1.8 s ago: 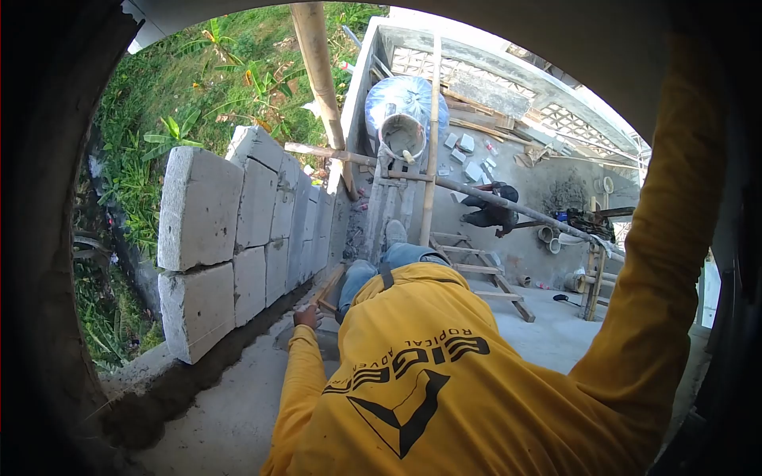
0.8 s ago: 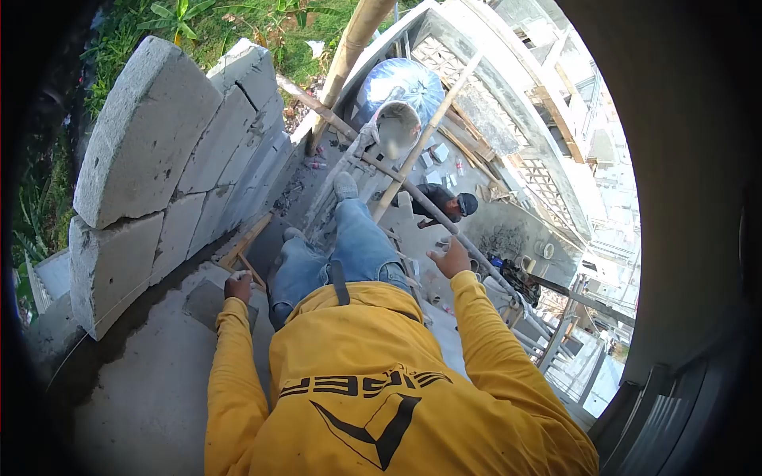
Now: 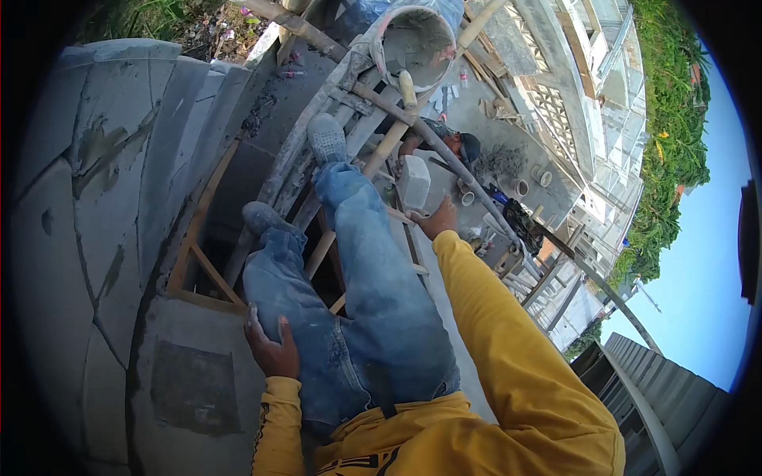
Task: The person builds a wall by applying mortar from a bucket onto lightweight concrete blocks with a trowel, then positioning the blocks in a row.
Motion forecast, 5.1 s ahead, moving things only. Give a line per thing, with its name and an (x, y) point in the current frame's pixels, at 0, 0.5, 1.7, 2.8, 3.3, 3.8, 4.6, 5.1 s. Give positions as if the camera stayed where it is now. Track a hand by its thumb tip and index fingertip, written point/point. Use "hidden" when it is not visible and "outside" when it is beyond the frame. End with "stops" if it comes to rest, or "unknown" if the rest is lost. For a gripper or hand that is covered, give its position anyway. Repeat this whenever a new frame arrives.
small light-grey concrete block: (413, 184) (412, 167) outside hidden hidden hidden (313, 367) (284, 258)
left hand: (281, 321)/(254, 307) (284, 312)/(260, 299) outside (275, 465)/(218, 446) (287, 448)/(251, 437) (282, 449)/(247, 433) (298, 433)/(240, 351) (292, 288)/(242, 257)
right hand: (408, 216)/(448, 193) (401, 181)/(431, 175) outside unknown

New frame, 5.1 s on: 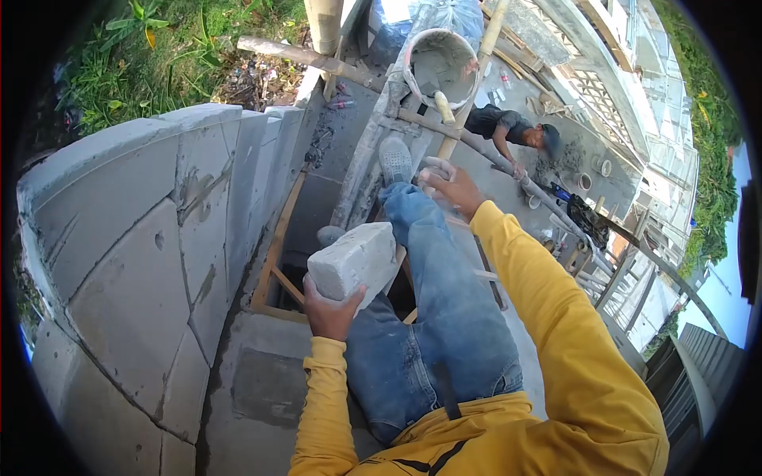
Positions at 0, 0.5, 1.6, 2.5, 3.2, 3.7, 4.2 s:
small light-grey concrete block: (355, 264) (386, 241) (351, 220) (344, 230) (335, 239) (325, 259) (336, 234)
wooden-handled mortar trowel: (438, 95) (438, 95) (435, 83) (430, 71) (454, 81) (452, 84) (454, 63)
left hand: (363, 288)/(320, 266) (382, 266)/(343, 227) (366, 235)/(318, 221) (358, 246)/(313, 236) (352, 256)/(306, 248) (341, 272)/(298, 263) (355, 248)/(312, 241)
right hand: (422, 178)/(425, 165) (424, 248)/(394, 212) (439, 94)/(443, 97) (447, 67)/(450, 70) (490, 101)/(487, 93) (475, 107)/(475, 107) (459, 81)/(463, 78)

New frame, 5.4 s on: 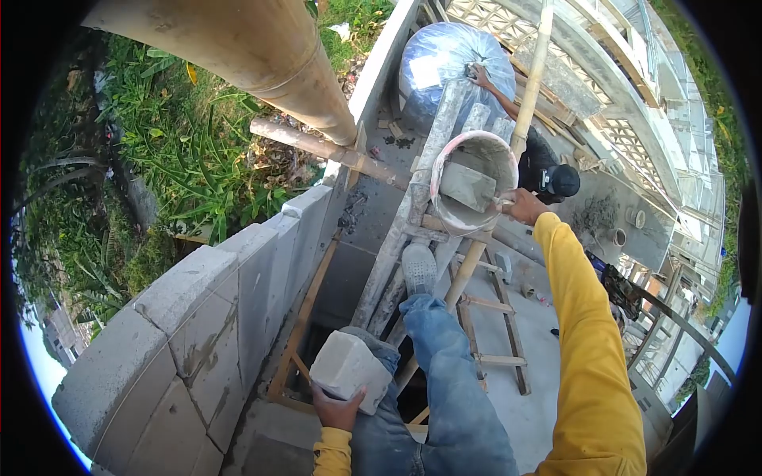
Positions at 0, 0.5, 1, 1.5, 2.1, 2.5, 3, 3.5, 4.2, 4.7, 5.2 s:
small light-grey concrete block: (350, 371) (331, 391) (313, 417) (310, 416) (307, 416) (305, 415) (298, 417) (305, 439) (304, 441) (313, 425) (322, 399)
wooden-handled mortar trowel: (475, 190) (489, 203) (315, 437) hidden hidden hidden hidden hidden outside outside (503, 249)
left hand: (365, 390)/(323, 371) (349, 408)/(305, 390) (331, 433)/(289, 415) (323, 438)/(286, 423) (324, 443)/(289, 427) (322, 446)/(289, 430) (322, 449)/(289, 433) (326, 450)/(297, 443) (318, 453)/(286, 436) (334, 448)/(298, 432) (334, 413)/(296, 397)
right hand: (497, 209)/(499, 202) (512, 251)/(508, 251) outside/(383, 463) outside outside outside unknown

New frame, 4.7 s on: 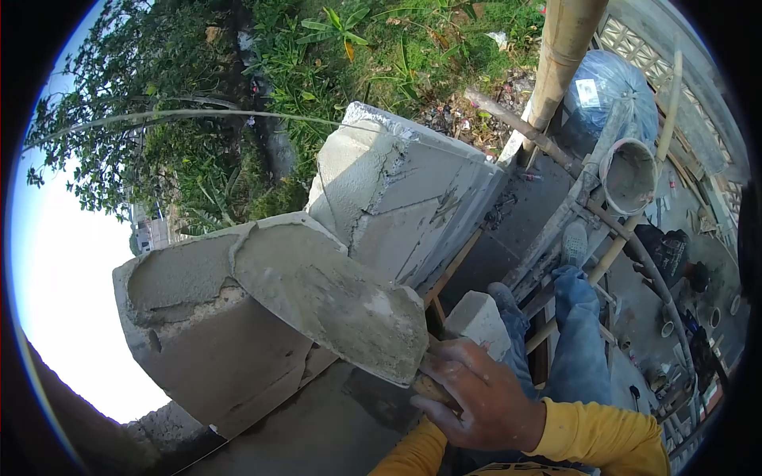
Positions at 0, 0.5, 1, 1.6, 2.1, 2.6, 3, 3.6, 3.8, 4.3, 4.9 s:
small light-grey concrete block: (479, 325) (495, 304) (514, 282) (523, 279) (500, 296) (463, 325) (467, 302) (469, 318) (468, 323) (487, 309) (511, 319)
wooden-handled mortar trowel: (343, 309) (649, 206) (628, 182) (623, 190) (630, 207) (453, 271) (241, 305) (354, 314) (527, 280) (631, 210) (620, 198)
left hand: (488, 352)/(457, 332) (502, 317)/(471, 298) (522, 296)/(489, 276) (534, 295)/(501, 276) (514, 314)/(477, 294) (480, 341)/(444, 322) (476, 349)/(442, 328) (478, 346)/(445, 325) (476, 339)/(444, 316) (482, 323)/(462, 301) (480, 333)/(490, 306)
right hand: (424, 403)/(425, 360) (655, 246)/(662, 236) (632, 195)/(634, 200) (631, 201)/(629, 210) (642, 242)/(636, 248) (486, 368)/(488, 331) (371, 359)/(352, 318) (425, 371)/(429, 342) (537, 346)/(548, 321) (626, 217)/(623, 218) (623, 255)/(619, 251)

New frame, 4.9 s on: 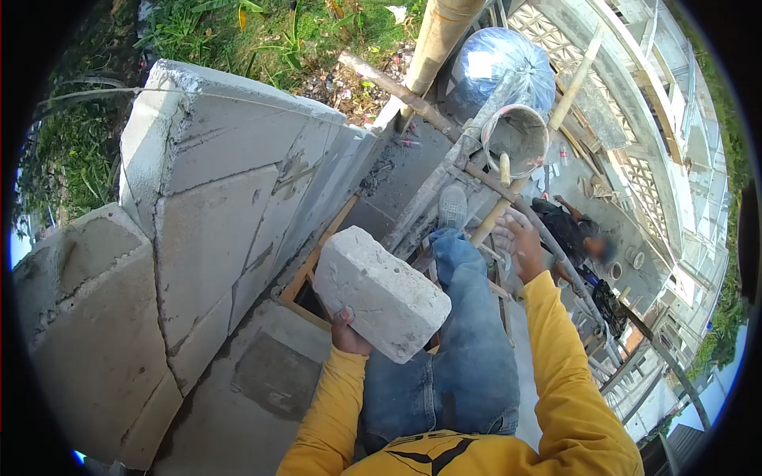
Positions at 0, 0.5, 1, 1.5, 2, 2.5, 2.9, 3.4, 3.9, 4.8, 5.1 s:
small light-grey concrete block: (381, 293) (380, 345) (392, 372) (413, 397) (384, 445) (410, 439) (516, 429) (577, 368) (649, 376) (577, 363) (581, 348)
left hand: (347, 312)/(357, 280) (346, 355)/(367, 314) (354, 370)/(377, 338) (346, 426)/(381, 387) (356, 437)/(388, 401) (335, 427)/(376, 398) (300, 409)/(309, 385) (316, 399)/(320, 389) (312, 409)/(316, 398) unknown
right hand: (509, 217)/(503, 212) (396, 326)/(396, 311) (420, 389)/(422, 334) (472, 398)/(449, 364) outside (441, 474)/(440, 466) (527, 453)/(617, 404) (576, 403)/(656, 315) (611, 428)/(724, 282) (573, 394)/(630, 333) (579, 377)/(630, 318)

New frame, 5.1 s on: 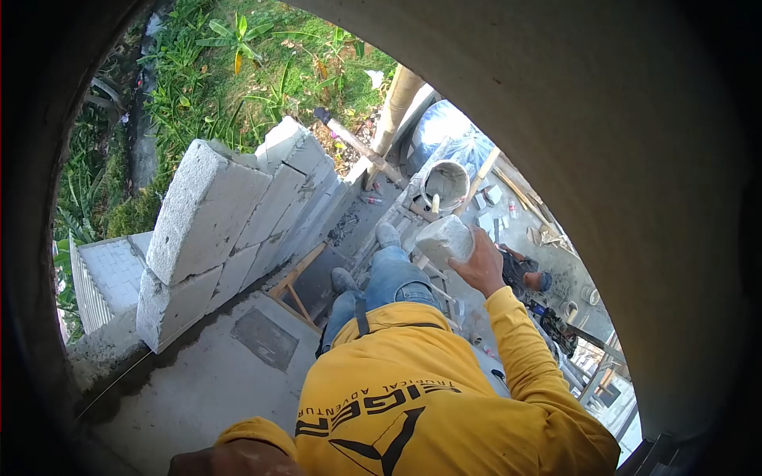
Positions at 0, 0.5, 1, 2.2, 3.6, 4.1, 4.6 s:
small light-grey concrete block: (445, 243) (428, 210) (343, 78) (247, 113) (255, 119) stops
right hand: (451, 260)/(471, 228) (438, 225)/(453, 188) (351, 94)/(363, 42) (265, 108)/(226, 86) (290, 93)/(293, 108) (296, 104)/(293, 110) (295, 111)/(296, 111)

